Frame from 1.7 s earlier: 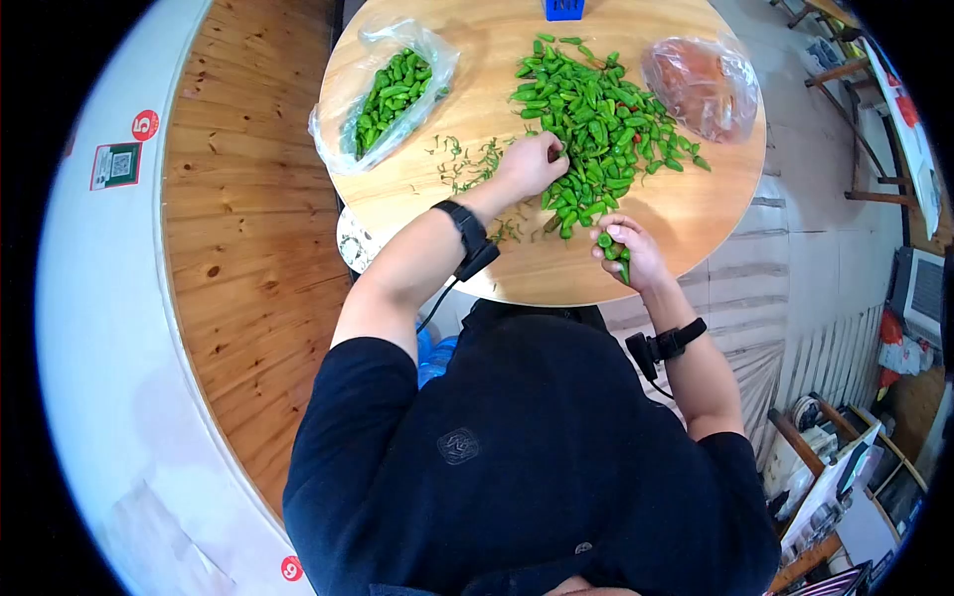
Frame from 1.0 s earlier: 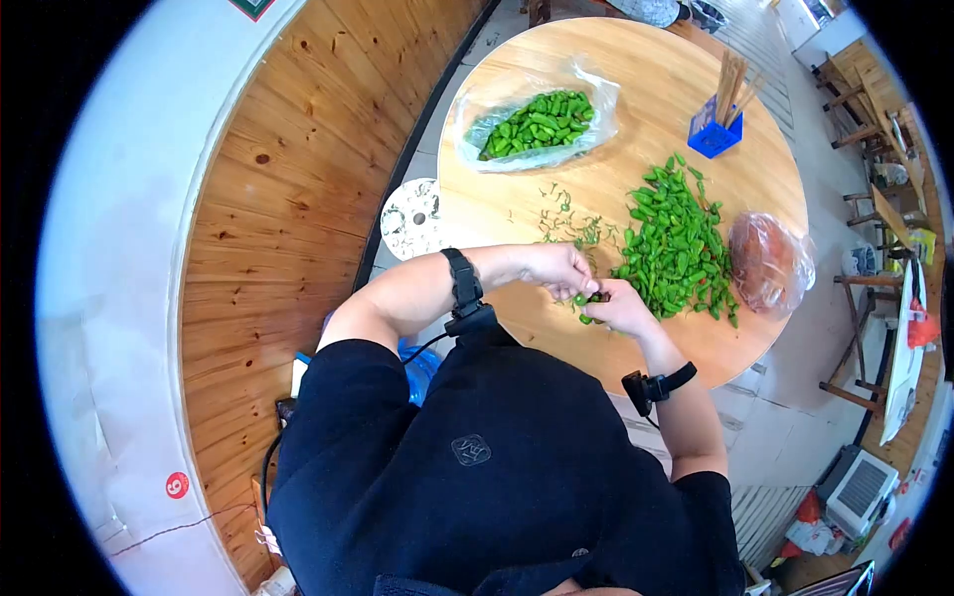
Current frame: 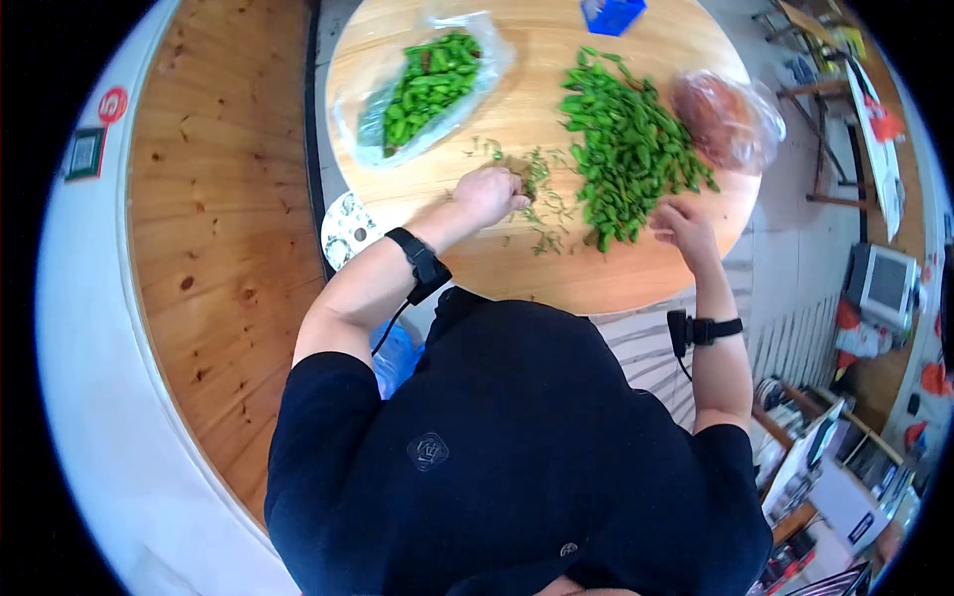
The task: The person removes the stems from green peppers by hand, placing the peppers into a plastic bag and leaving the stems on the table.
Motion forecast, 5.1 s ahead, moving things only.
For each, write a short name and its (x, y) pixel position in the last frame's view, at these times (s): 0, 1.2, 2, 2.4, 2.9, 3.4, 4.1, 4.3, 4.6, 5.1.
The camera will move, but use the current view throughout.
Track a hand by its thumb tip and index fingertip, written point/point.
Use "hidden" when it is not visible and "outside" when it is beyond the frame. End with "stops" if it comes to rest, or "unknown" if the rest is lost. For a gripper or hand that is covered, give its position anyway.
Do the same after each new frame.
handful of green peppers: hidden (646, 257) (625, 262) (645, 277) (613, 246) (645, 276) (614, 226) (641, 255) (649, 255) (640, 254)
left hand: (529, 205)/(512, 195) (584, 250)/(572, 243) (613, 277)/(603, 274) (598, 227)/(581, 220) (606, 239)/(599, 240) (576, 201)/(564, 195) (575, 228)/(567, 231) (578, 195)/(579, 180) (585, 202)/(580, 186) (587, 198)/(581, 185)
right hand: (663, 207)/(658, 202) (639, 257)/(639, 259) (618, 251)/(621, 256) (645, 261)/(635, 260) (600, 253)/(600, 253) (634, 265)/(627, 268) (593, 231)/(591, 224) (639, 233)/(634, 234) (642, 235)/(636, 236) (626, 241)/(621, 235)

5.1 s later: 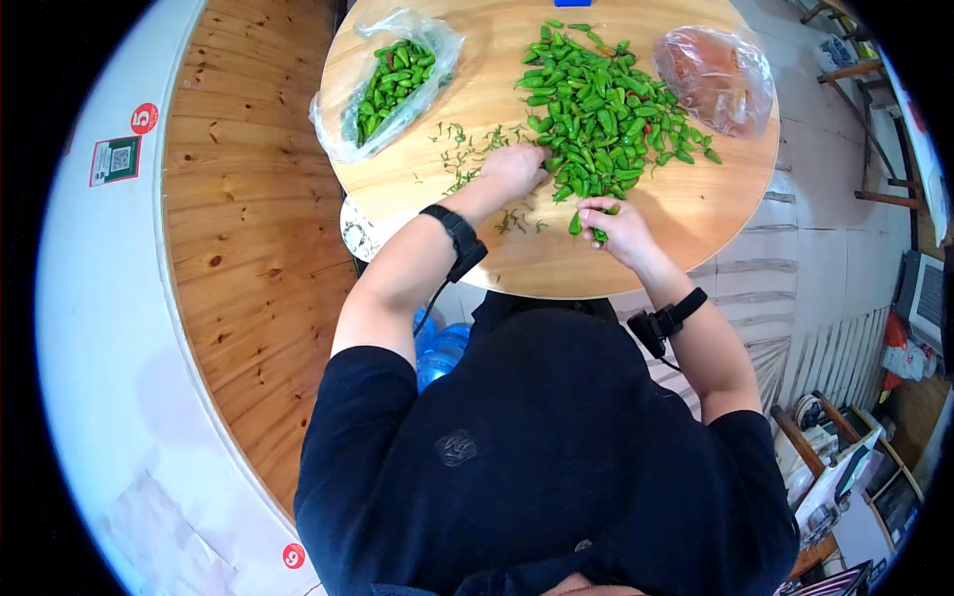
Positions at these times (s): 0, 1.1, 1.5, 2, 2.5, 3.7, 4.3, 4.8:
handful of green peppers: (602, 228) (608, 224) (619, 221) (581, 219) (590, 220) (583, 238) (617, 265) (589, 239)
left hand: (547, 172)/(545, 159) (544, 166)/(535, 167) (567, 186)/(551, 180) (557, 227)/(547, 228) (563, 229)/(553, 232) (565, 230)/(561, 224) (567, 204)/(549, 196) (568, 217)/(567, 208)
right hand: (582, 213)/(580, 207) (604, 213)/(597, 200) (605, 205)/(599, 199) (564, 202)/(557, 199) (575, 216)/(575, 204) (568, 217)/(566, 221) (623, 251)/(596, 253) (581, 226)/(573, 218)

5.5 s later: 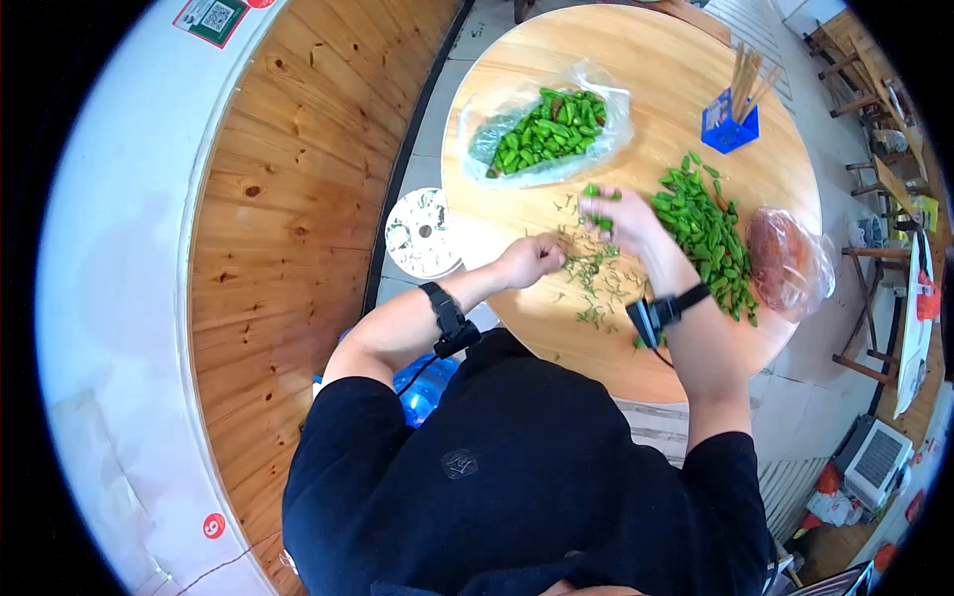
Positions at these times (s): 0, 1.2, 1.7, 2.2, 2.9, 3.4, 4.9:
handful of green peppers: hidden hidden (635, 369) (667, 365) (658, 383) (650, 342) (664, 372)
left hand: (564, 261)/(555, 268) (640, 351)/(640, 346) (639, 353)/(630, 360) (644, 334)/(646, 331) (662, 320)/(648, 306) (652, 334)/(647, 335) (654, 287)/(644, 274)
right hand: (583, 204)/(581, 201) (666, 377)/(665, 364) (631, 377)/(635, 367) (655, 360)/(662, 354) (655, 369)/(654, 367) (637, 343)/(642, 336) (664, 352)/(662, 351)

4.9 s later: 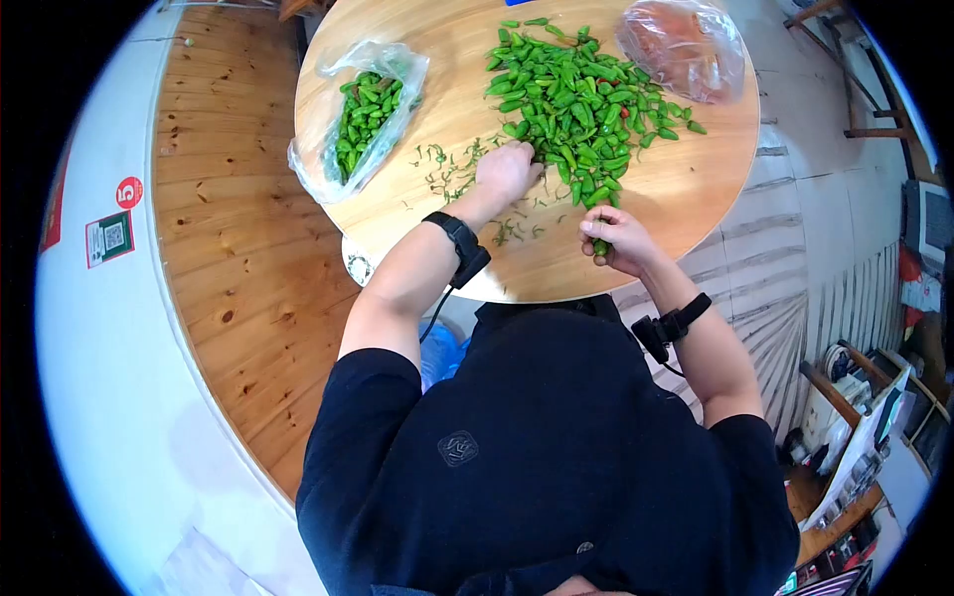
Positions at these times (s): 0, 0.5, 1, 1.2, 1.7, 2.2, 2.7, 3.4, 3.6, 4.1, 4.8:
handful of green peppers: (601, 244) (573, 215) (598, 227) (600, 215) (571, 217) (588, 239) (555, 213) (594, 239) (573, 225) (580, 227) (561, 211)
left hand: (541, 166)/(527, 161) (549, 215)/(540, 214) (532, 169)/(517, 167) (534, 155)/(519, 146) (547, 221)/(538, 221) (515, 128)/(506, 116) (540, 210)/(537, 208) (536, 206)/(535, 196) (547, 218)/(538, 211) (528, 214)/(525, 207) (527, 217)/(523, 214)
right hand: (584, 223)/(586, 224) (550, 196)/(552, 198) (594, 206)/(580, 207) (598, 192)/(585, 191) (551, 201)/(552, 201) (588, 221)/(576, 221) (530, 226)/(532, 208) (580, 225)/(581, 226) (558, 206)/(555, 206) (574, 219)/(562, 208) (545, 195)/(542, 193)

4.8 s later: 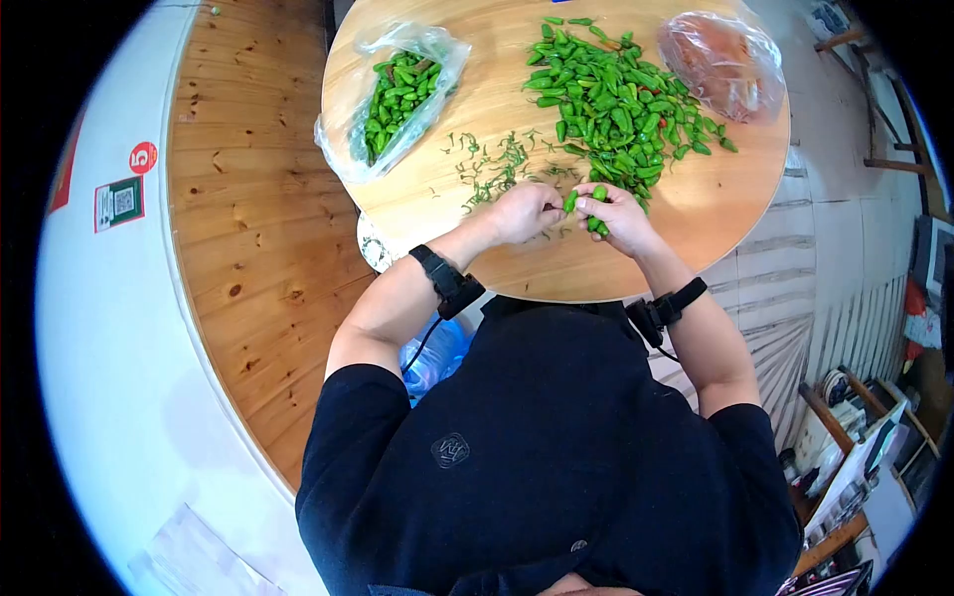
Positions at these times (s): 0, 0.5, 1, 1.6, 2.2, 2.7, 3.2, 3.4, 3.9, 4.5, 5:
handful of green peppers: (595, 215) (623, 216) (611, 212) (425, 95) hidden hidden hidden hidden hidden hidden hidden
handful of green peppers: hidden hidden hidden hidden hidden hidden (578, 224) (625, 235) (612, 196) (634, 221) (608, 221)
left hand: (560, 217)/(555, 213) (565, 171)/(553, 168) (563, 185)/(558, 182) (462, 215)/(459, 220) (503, 172)/(498, 168) (562, 141)/(555, 131) (563, 200)/(560, 210) (584, 183)/(588, 166) (592, 206)/(588, 196) (593, 200)/(578, 199) (590, 217)/(586, 214)
right hand: (581, 197)/(576, 194) (620, 196)/(614, 192) (603, 190)/(600, 191) (400, 89)/(408, 85) (584, 96)/(578, 95) (651, 227)/(645, 222) (577, 233)/(581, 229) (608, 241)/(608, 232) (603, 200)/(600, 197) (620, 221)/(619, 214) (606, 201)/(601, 214)

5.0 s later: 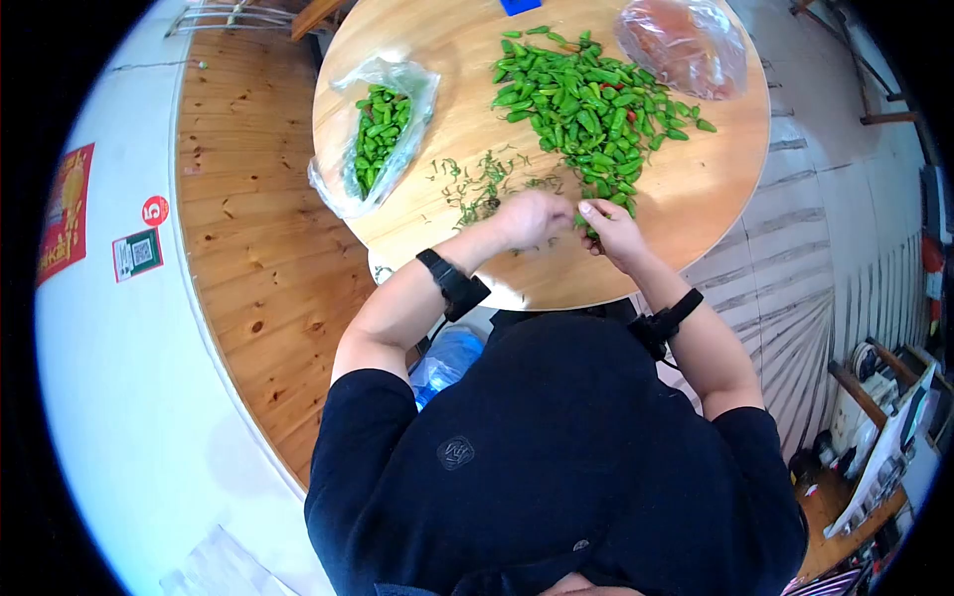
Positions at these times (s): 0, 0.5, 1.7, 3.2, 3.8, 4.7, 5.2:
handful of green peppers: (587, 223) (600, 230) (598, 224) (580, 243) (548, 216) (566, 211) (593, 235)
left hand: (567, 223)/(564, 221) (548, 151)/(536, 145) (548, 150)/(536, 139) (526, 230)/(512, 229) (530, 211)/(530, 216) (533, 198)/(528, 198) (528, 198)/(519, 194)
right hand: (582, 204)/(580, 218) (586, 214)/(583, 213) (594, 207)/(597, 207) (566, 222)/(568, 228) (539, 199)/(533, 195) (553, 192)/(548, 187) (585, 217)/(572, 218)

